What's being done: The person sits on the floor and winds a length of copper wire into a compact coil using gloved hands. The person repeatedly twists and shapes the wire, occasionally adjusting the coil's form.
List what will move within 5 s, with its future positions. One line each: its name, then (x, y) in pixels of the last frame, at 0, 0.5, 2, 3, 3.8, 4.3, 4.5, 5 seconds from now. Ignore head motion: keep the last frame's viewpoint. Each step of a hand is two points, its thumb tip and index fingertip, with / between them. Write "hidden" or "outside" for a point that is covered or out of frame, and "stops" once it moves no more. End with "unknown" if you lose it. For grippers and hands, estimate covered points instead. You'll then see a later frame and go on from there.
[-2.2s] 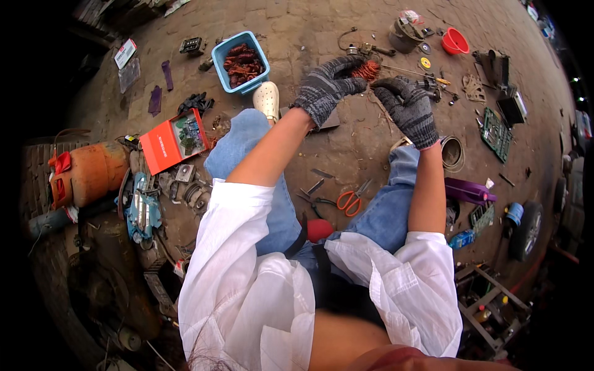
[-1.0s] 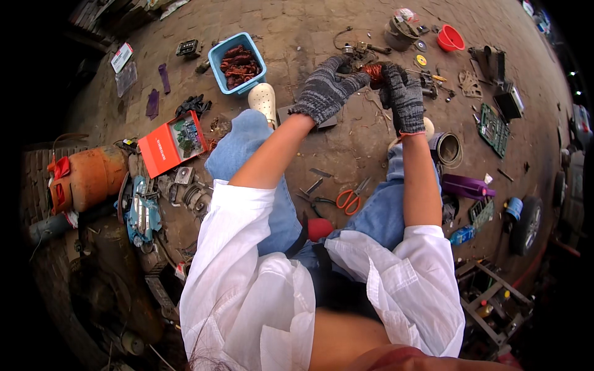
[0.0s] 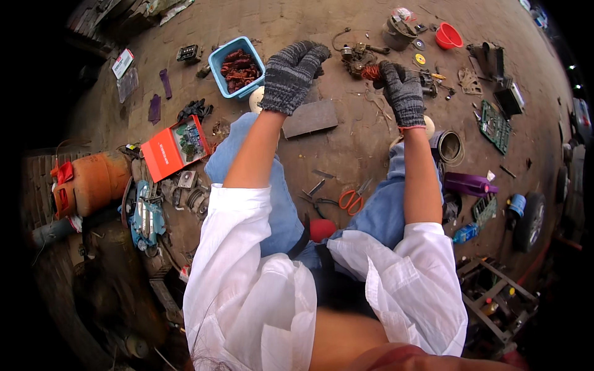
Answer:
copper wire coil: (372, 72) hidden (350, 85) (348, 92) (365, 91) (425, 56) (409, 57) (346, 97)
left hand: (314, 56)/(318, 54) (357, 83)/(370, 67) (307, 43)/(301, 39) (285, 36)/(278, 34) (291, 39)/(282, 37) (364, 98)/(356, 94) (375, 121)/(371, 112) (319, 64)/(319, 58)
right hand: (383, 66)/(379, 74) (372, 68)/(376, 68) (355, 96)/(357, 73) (359, 89)/(354, 82) (377, 79)/(366, 76) (431, 59)/(425, 58) (420, 60)/(418, 58) (353, 94)/(351, 84)

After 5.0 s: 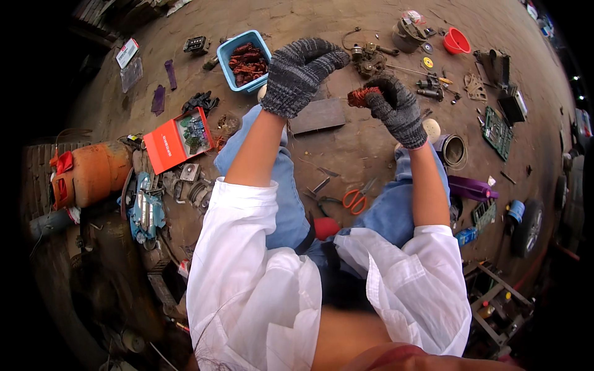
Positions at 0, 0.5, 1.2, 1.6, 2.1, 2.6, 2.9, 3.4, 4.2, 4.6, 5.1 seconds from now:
copper wire coil: (363, 96) (382, 81) (400, 75) (395, 77) (380, 82) (386, 79) (387, 79) (377, 85) (406, 71) (397, 75) (392, 72)
left hand: (340, 62)/(340, 56) (363, 93)/(359, 88) (373, 88)/(370, 75) (384, 90)/(385, 78) (364, 70)/(358, 63) (380, 88)/(377, 77) (382, 92)/(378, 79) (361, 69)/(354, 63) (376, 118)/(385, 109) (382, 127)/(388, 118) (378, 111)/(385, 99)
right hand: (371, 94)/(368, 84) (397, 79)/(388, 72) (411, 77)/(408, 73) (400, 80)/(398, 75) (394, 80)/(391, 77) (398, 79)/(393, 77) (394, 81)/(396, 77) (383, 84)/(384, 78) (418, 73)/(411, 70) (407, 76)/(404, 76) (405, 74)/(402, 73)

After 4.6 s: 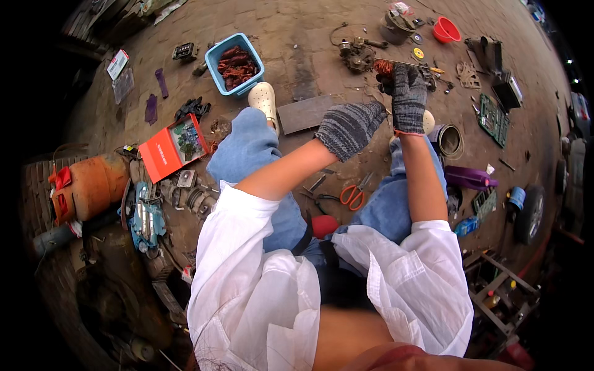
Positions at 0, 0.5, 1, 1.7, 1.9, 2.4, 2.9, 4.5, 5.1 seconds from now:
copper wire coil: (384, 68) (379, 65) (378, 64) (354, 95) (372, 76) (369, 71) (351, 102) (392, 60) (392, 71)
left hand: (372, 122)/(377, 112) (366, 107)/(372, 94) (370, 116)/(377, 101) (342, 76)/(342, 66) (358, 91)/(362, 88) (364, 99)/(359, 94) (346, 99)/(342, 89) (361, 98)/(359, 89) (357, 89)/(355, 81)
right hand: (394, 68)/(392, 69) (392, 66)/(389, 66) (393, 65)/(387, 68) (366, 88)/(360, 81) (377, 77)/(380, 66) (374, 75)/(380, 67) (361, 92)/(360, 89) (401, 60)/(402, 56) (405, 70)/(395, 64)

